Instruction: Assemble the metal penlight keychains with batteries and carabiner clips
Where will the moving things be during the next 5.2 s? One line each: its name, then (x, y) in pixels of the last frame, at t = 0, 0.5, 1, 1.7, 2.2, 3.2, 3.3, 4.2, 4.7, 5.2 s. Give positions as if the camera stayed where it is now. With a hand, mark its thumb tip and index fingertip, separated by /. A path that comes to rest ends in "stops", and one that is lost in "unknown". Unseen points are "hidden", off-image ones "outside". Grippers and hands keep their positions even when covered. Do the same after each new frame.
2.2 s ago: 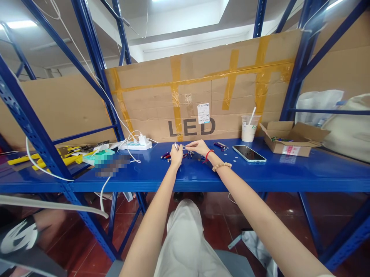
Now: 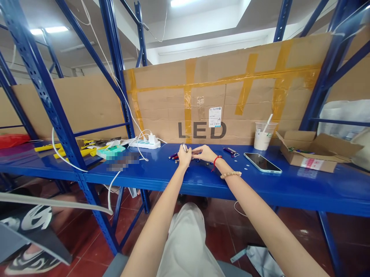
purple metal penlight: (185, 148) (184, 149) (184, 149) (186, 149) (188, 148) (189, 148) (190, 148) (187, 150) (187, 148) (221, 151)
silver carabiner clip with end cap: (191, 151) (191, 147) (190, 151) (190, 151) (191, 151) (194, 143) (192, 143) (191, 146) (193, 148) (212, 153)
right hand: (191, 157)/(189, 154) (192, 151)/(193, 147) (190, 154)/(191, 157) (189, 154)/(187, 155) (189, 155)/(194, 159) (195, 144)/(193, 146) (194, 144)/(192, 146) (191, 150)/(188, 148) (193, 148)/(190, 149) (222, 151)/(222, 152)

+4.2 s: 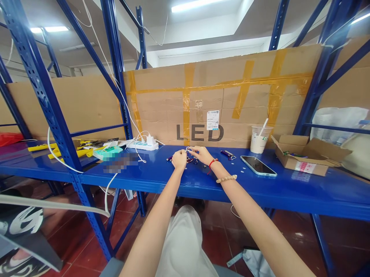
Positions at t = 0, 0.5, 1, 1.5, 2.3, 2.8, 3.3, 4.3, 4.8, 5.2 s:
purple metal penlight: (185, 152) (185, 150) (218, 153) (222, 155) stops
silver carabiner clip with end cap: (189, 148) (191, 151) (210, 156) (226, 160) stops
left hand: (182, 150)/(187, 154) (187, 149)/(186, 149) (185, 153)/(185, 152) (180, 158)/(179, 156) (185, 160)/(184, 159) (179, 158)/(183, 159) (185, 154)/(184, 152) (184, 154)/(184, 153) (185, 155)/(185, 155) (187, 154)/(186, 153)
right hand: (189, 152)/(186, 150) (191, 150)/(188, 151) (219, 154)/(220, 155) (187, 156)/(187, 152) (188, 158)/(187, 155) (192, 158)/(190, 161) (190, 153)/(189, 150) (188, 163)/(189, 162) stops

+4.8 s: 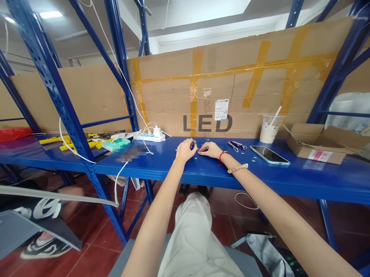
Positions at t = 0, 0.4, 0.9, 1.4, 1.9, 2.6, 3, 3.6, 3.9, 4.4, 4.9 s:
right hand: (198, 153)/(199, 153) (199, 154)/(199, 153) (198, 154)/(199, 153) (197, 152)/(198, 153) (198, 153)/(199, 153) (198, 142)/(197, 142) (196, 144)/(196, 144) (196, 145)/(196, 143) (198, 148)/(198, 148) (198, 151)/(198, 151) (198, 150)/(198, 152)

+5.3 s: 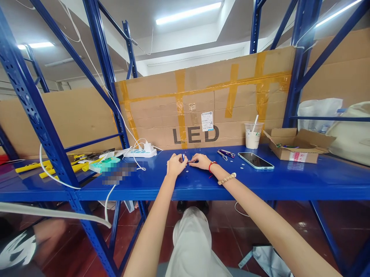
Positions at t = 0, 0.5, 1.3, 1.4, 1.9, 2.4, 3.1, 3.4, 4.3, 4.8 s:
left hand: (185, 157)/(183, 164) (186, 157)/(183, 165) (187, 157)/(184, 163) (188, 157)/(185, 164) (186, 158)/(184, 164) (181, 155)/(181, 155) (185, 155)/(183, 158) (186, 156)/(184, 161) (187, 157)/(186, 158) (185, 157)/(184, 161)
right hand: (189, 164)/(189, 164) (189, 165)/(190, 165) (189, 155)/(189, 155) (189, 152)/(189, 153) (188, 155)/(185, 156) (186, 157)/(184, 155) (187, 166)/(186, 165) (187, 166)/(186, 166) (188, 152)/(185, 152) (186, 156)/(183, 157)

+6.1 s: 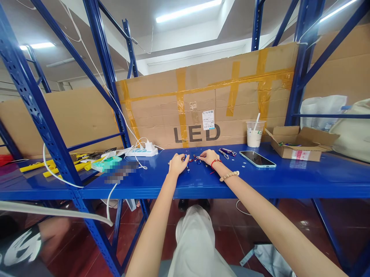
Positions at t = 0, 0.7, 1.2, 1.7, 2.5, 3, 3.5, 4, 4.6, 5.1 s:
left hand: (189, 155)/(185, 163) (189, 155)/(185, 163) (188, 155)/(185, 163) (189, 155)/(186, 163) (189, 155)/(185, 163) (189, 155)/(185, 162) (188, 154)/(185, 162) (187, 154)/(185, 161) (187, 154)/(185, 161) (183, 152)/(183, 156)
right hand: (199, 158)/(200, 158) (199, 158)/(199, 157) (200, 158)/(199, 157) (200, 154)/(199, 153) (197, 151)/(197, 152) (194, 154)/(196, 155) (196, 153)/(197, 154) (200, 154)/(200, 151) (203, 152)/(202, 148) (203, 151)/(198, 149)

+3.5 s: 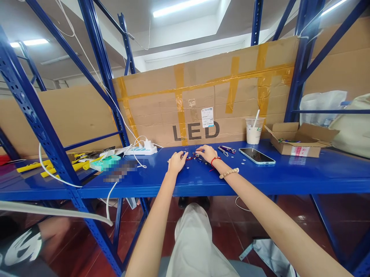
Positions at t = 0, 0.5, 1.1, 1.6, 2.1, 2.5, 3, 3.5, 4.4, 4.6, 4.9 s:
blue metal penlight: (183, 155) (182, 155) (182, 154) (180, 152) (182, 156) (183, 156) (184, 156) (184, 156) (175, 151) stops
left hand: (187, 152)/(184, 160) (186, 152)/(184, 159) (186, 152)/(184, 159) (182, 150)/(182, 154) (187, 152)/(183, 160) (190, 155)/(185, 161) (191, 155)/(185, 161) (191, 155)/(185, 161) (177, 147)/(177, 149) stops
right hand: (196, 151)/(196, 151) (199, 152)/(199, 149) (202, 150)/(201, 145) (202, 149)/(197, 147) (198, 151)/(196, 148) (197, 152)/(195, 150) (196, 154)/(194, 152) stops

